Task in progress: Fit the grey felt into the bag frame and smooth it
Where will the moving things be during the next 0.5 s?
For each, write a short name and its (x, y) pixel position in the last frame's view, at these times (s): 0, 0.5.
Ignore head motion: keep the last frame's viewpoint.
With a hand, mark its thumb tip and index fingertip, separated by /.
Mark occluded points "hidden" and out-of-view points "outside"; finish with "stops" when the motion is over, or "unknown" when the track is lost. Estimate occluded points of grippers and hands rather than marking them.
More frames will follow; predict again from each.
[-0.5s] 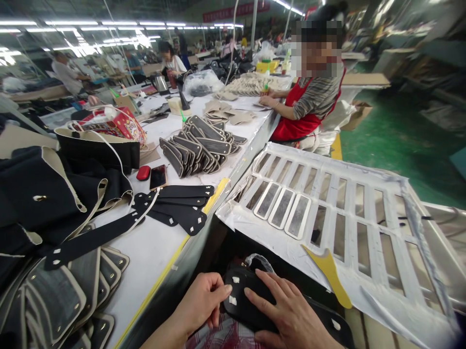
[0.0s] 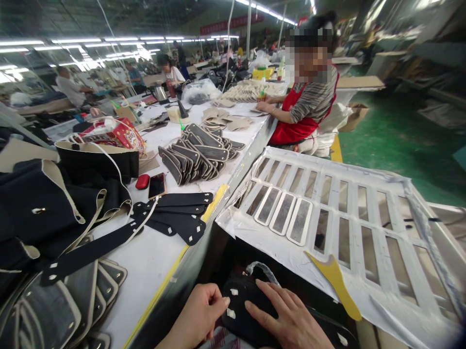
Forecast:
left hand: (229, 295)/(220, 309) (229, 295)/(232, 279)
right hand: outside/(246, 305) outside/(252, 288)

